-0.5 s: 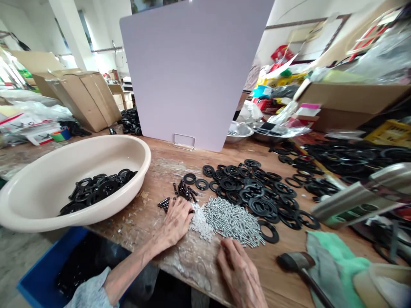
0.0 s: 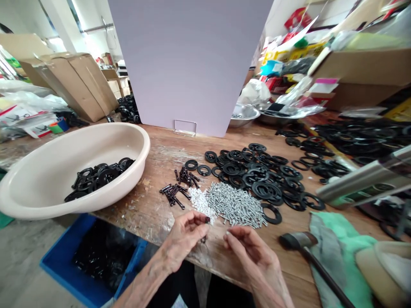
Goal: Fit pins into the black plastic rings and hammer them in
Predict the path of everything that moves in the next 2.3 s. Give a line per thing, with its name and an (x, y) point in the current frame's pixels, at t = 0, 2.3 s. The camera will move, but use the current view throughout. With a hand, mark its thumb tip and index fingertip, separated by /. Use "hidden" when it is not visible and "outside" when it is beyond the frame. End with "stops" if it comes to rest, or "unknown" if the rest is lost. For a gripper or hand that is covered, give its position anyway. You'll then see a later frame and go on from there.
black plastic ring: (204, 170) (220, 249)
left hand: (216, 226)/(209, 222) (215, 251)/(219, 248)

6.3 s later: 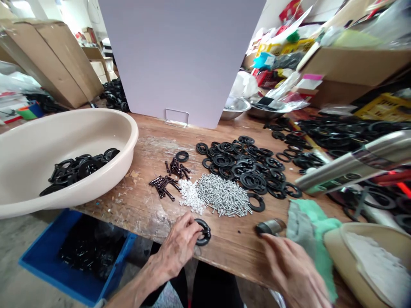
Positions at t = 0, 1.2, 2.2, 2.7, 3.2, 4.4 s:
hammer with dark handle: (275, 233) (275, 233) (275, 233) (262, 236) (243, 240) (232, 234)
left hand: (198, 232)/(204, 236) (200, 231)/(200, 237) (201, 249)/(209, 236) (203, 232)/(207, 231) (204, 233)/(208, 232) (196, 234)/(198, 234)

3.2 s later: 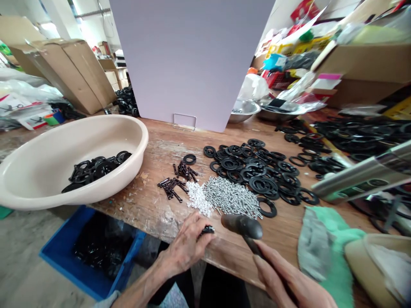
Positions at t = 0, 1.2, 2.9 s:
hammer with dark handle: (250, 243) (239, 236) (277, 237)
left hand: (211, 235)/(215, 235) (203, 236)/(205, 236) (210, 244)/(212, 227)
right hand: (250, 264)/(237, 241) (240, 260)/(230, 236) (253, 254)/(248, 238)

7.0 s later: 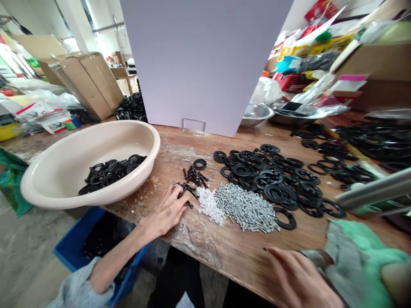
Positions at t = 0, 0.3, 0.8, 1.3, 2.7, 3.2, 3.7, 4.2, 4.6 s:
black plastic ring: hidden hidden hidden hidden hidden hidden (248, 192) (221, 249) (226, 248)
glossy black pin: hidden hidden (209, 232) (216, 241) (235, 246) (247, 253) (258, 260) (256, 259) (252, 250)
left hand: (182, 205)/(187, 204) (194, 203)/(196, 205) (216, 223)/(212, 230) (225, 232)/(223, 239) (241, 248)/(225, 246) (242, 188)/(251, 187) (249, 188)/(244, 196) (226, 252)/(220, 237) (224, 260)/(231, 238)
right hand: (262, 254)/(253, 245) (222, 225)/(221, 228) (231, 231)/(231, 231) (237, 236)/(234, 237) (242, 247)/(234, 251) unknown

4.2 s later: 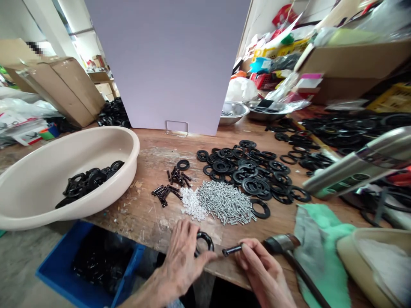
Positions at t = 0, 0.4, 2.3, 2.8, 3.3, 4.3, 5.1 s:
glossy black pin: (233, 250) (229, 242) (209, 244) (208, 245) (209, 246) (200, 236) (198, 235)
left hand: (208, 247)/(203, 233) (207, 256)/(212, 234) (205, 246)/(208, 250) (205, 245)/(207, 253) (204, 246)/(210, 253) (199, 238)/(201, 244) (197, 235)/(202, 239)

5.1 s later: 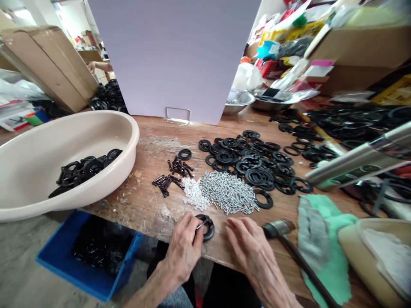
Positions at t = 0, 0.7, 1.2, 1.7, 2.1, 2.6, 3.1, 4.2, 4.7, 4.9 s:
black plastic ring: (205, 228) (205, 219) (202, 236) (202, 237) (200, 235) (203, 240) (200, 238) (203, 248) (205, 233) (204, 231)
small silver rivet: hidden hidden hidden (223, 219) (222, 221) (212, 232) hidden hidden hidden hidden
left hand: (200, 226)/(205, 229) (202, 231)/(211, 224) (197, 228)/(199, 234) (199, 228)/(199, 232) (198, 226)/(197, 233) (197, 230)/(199, 234) (196, 233)/(199, 237) (208, 269)/(217, 249) (211, 240)/(212, 235) (208, 236)/(212, 232)
right hand: (228, 228)/(223, 220) (214, 228)/(206, 222) (234, 221)/(228, 218) (229, 221)/(224, 220) (226, 225)/(226, 230) (214, 235)/(220, 246) (212, 239)/(209, 231) (208, 248)/(208, 246) (256, 239)/(255, 231) unknown

